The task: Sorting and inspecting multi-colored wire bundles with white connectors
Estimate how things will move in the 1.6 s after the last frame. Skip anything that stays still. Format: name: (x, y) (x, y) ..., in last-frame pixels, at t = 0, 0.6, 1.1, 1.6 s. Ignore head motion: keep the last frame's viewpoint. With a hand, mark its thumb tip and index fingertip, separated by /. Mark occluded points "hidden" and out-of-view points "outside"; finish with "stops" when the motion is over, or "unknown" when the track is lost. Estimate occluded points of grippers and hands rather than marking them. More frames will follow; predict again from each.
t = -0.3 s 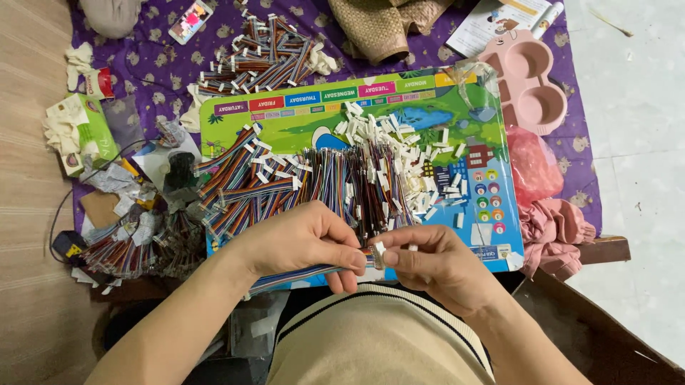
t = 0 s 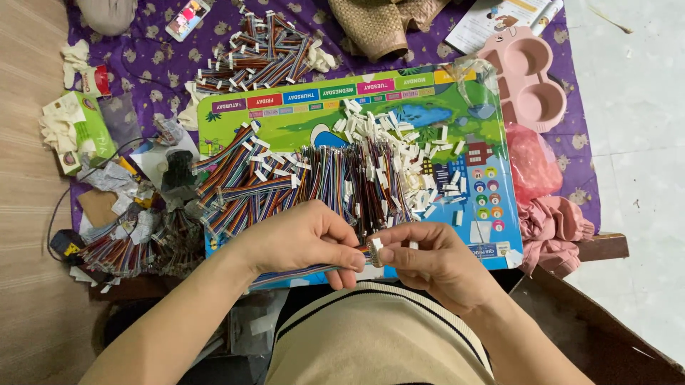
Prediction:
multi-colored ribbon wire: (310, 271) (362, 255) (364, 259) (359, 245)
small white connector: (377, 250) (376, 252) (377, 254) (386, 239)
right hand: (384, 258)/(375, 244) (374, 259)/(376, 259) (376, 259)/(376, 260) (388, 247)/(387, 244)

